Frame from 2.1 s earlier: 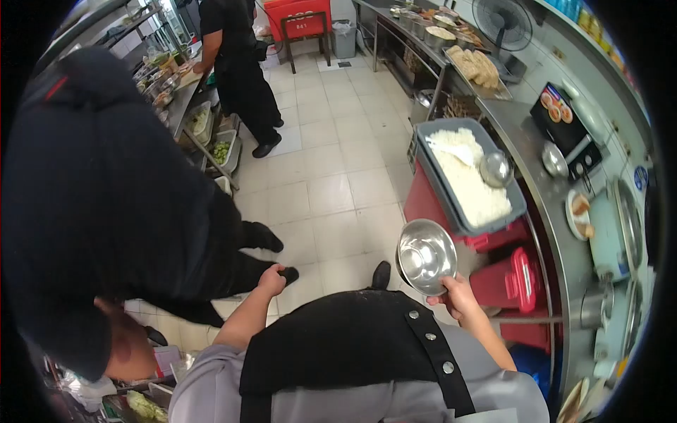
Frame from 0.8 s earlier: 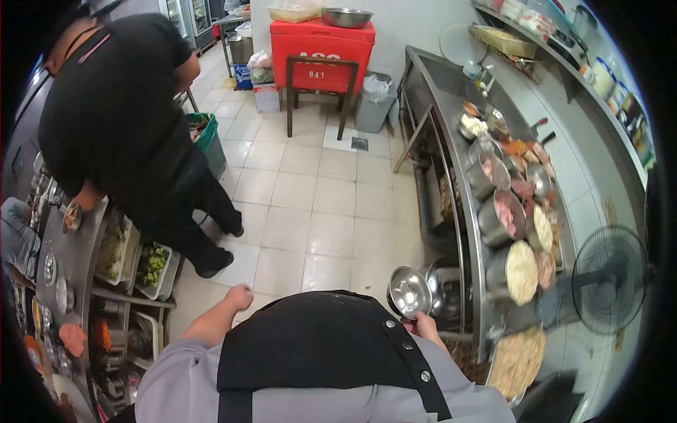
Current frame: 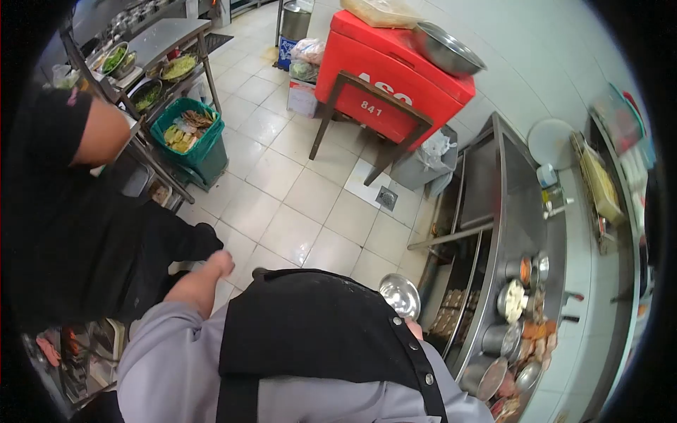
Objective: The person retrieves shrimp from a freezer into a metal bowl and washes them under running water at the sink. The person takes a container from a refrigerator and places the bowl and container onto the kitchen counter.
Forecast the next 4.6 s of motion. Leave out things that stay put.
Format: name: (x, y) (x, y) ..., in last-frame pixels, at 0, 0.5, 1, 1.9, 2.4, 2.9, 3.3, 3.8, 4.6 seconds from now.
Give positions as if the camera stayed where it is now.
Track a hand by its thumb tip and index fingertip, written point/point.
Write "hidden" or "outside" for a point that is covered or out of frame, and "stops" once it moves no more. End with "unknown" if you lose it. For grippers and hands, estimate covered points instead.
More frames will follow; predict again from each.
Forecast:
metal bowl: (399, 296) (387, 161) (280, 51) (267, 17) outside outside outside outside outside
left hand: (228, 267)/(225, 265) (237, 208)/(235, 209) (222, 156)/(221, 158) (201, 8)/(191, 12) outside outside (217, 1)/(215, 3) outside outside
right hand: (405, 317)/(399, 317) (398, 170)/(393, 175) (294, 55)/(292, 57) (275, 14)/(275, 18) outside outside outside outside outside

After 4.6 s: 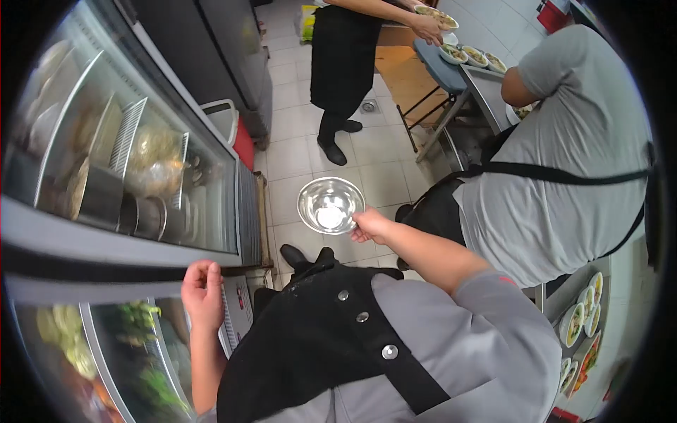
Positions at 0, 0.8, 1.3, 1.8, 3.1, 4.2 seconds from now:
metal bowl: (330, 205) (279, 122) (289, 43) (358, 28) (428, 33) (433, 37)
white bowl of soup: hidden hidden hidden (419, 16) (450, 36) (458, 52)
left hand: (215, 266)/(216, 269) (198, 158)/(210, 160) (232, 72)/(236, 77) (262, 33)/(264, 35) (425, 27)/(425, 30) (431, 30)/(431, 34)
right hand: (351, 214)/(349, 219) (294, 124)/(294, 133) (301, 48)/(300, 52) (363, 33)/(360, 37) (436, 46)/(433, 51) (449, 60)/(447, 64)

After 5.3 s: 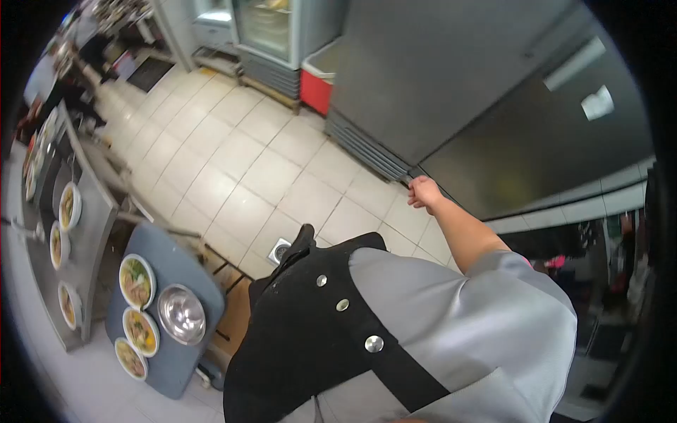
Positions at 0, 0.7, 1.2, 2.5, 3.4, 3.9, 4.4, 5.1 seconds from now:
gray freezer door: (434, 74) (418, 77) (271, 64) stops
left hand: (221, 317)/(226, 321) (327, 315)/(321, 316) (351, 229)/(338, 220) (350, 18)/(350, 32) (330, 86)/(323, 86) (336, 105)/(334, 100) (368, 82)/(366, 83) (385, 92)/(382, 93)
right hand: (413, 182)/(410, 187) (507, 78)/(508, 80) (473, 160)/(470, 160) (400, 118)/(399, 121) (382, 66)/(389, 62) (394, 70)/(400, 68) (391, 86)/(392, 86) (392, 87)/(392, 88)

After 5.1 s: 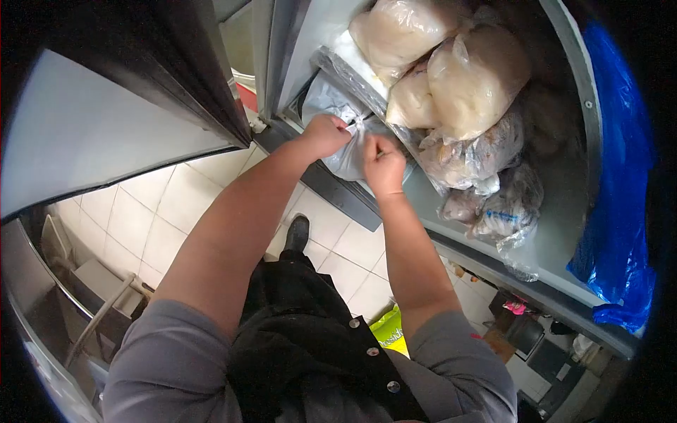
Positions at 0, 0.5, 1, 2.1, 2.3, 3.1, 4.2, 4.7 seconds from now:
white plastic bag: (341, 132) (344, 138) (347, 144) (349, 146) (348, 140) (357, 145) (345, 146) (333, 142)
clear bag of seafood: hidden hidden hidden hidden hidden hidden (350, 125) (369, 148)
left hand: (350, 137)/(345, 132) (336, 107)/(334, 105) (350, 102)/(346, 98) (365, 128)/(367, 118) (351, 93)/(352, 83) (329, 94)/(327, 97) (311, 145)/(311, 108) (302, 115)/(297, 93)
right hand: (367, 140)/(368, 139) (364, 129)/(374, 126) (370, 127)/(373, 133) (388, 122)/(386, 119) (379, 127)/(380, 126) (392, 182)/(397, 176) (370, 107)/(386, 97) (419, 157)/(416, 144)

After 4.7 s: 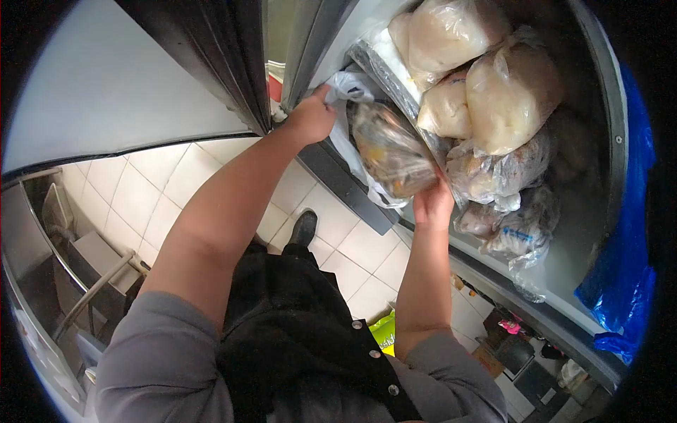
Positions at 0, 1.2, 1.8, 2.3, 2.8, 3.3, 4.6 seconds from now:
white plastic bag: (353, 140) (379, 137) (364, 145) (368, 144) (370, 143) (367, 138) (363, 134)
clear bag of seafood: (391, 150) (430, 174) stops
left hand: (328, 108)/(325, 86) (361, 100)/(355, 96) (372, 120)/(371, 116) (379, 107)/(382, 103) (371, 114)/(372, 111) (334, 117)/(336, 108) (350, 81)/(348, 79)
right hand: (441, 166)/(439, 152) (360, 154)/(356, 151) (379, 115)/(382, 110) (381, 109)/(388, 97) (401, 121)/(394, 118) (404, 147)/(413, 142) (397, 154)/(406, 154)

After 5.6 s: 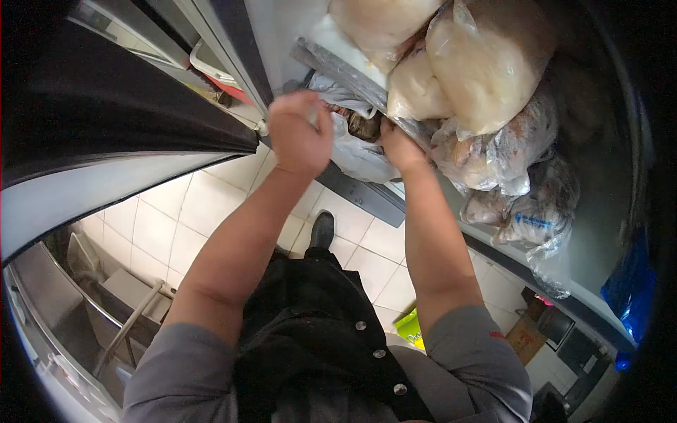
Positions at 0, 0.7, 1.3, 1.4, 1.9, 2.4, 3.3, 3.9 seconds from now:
metal bowl: hidden hidden hidden hidden hidden outside outside (194, 353)
white plastic bag: (353, 135) (334, 124) stops
handful of shrimp: hidden (360, 125) (380, 136) (377, 138) (368, 121) (373, 122) (382, 123) (371, 145)
left hand: (326, 107)/(322, 96) (301, 177)/(305, 151) (236, 242)/(233, 223) (235, 253)/(232, 234) (228, 285)/(225, 270) (219, 379)/(222, 375) (196, 420)/(196, 415) (196, 364)/(198, 357)
right hand: (382, 118)/(392, 102) (359, 128)/(375, 123) (376, 144)/(386, 130) (374, 148)/(383, 136) (374, 120)/(379, 118) (345, 96)/(365, 98) (385, 131)/(388, 116) (376, 148)/(373, 155)

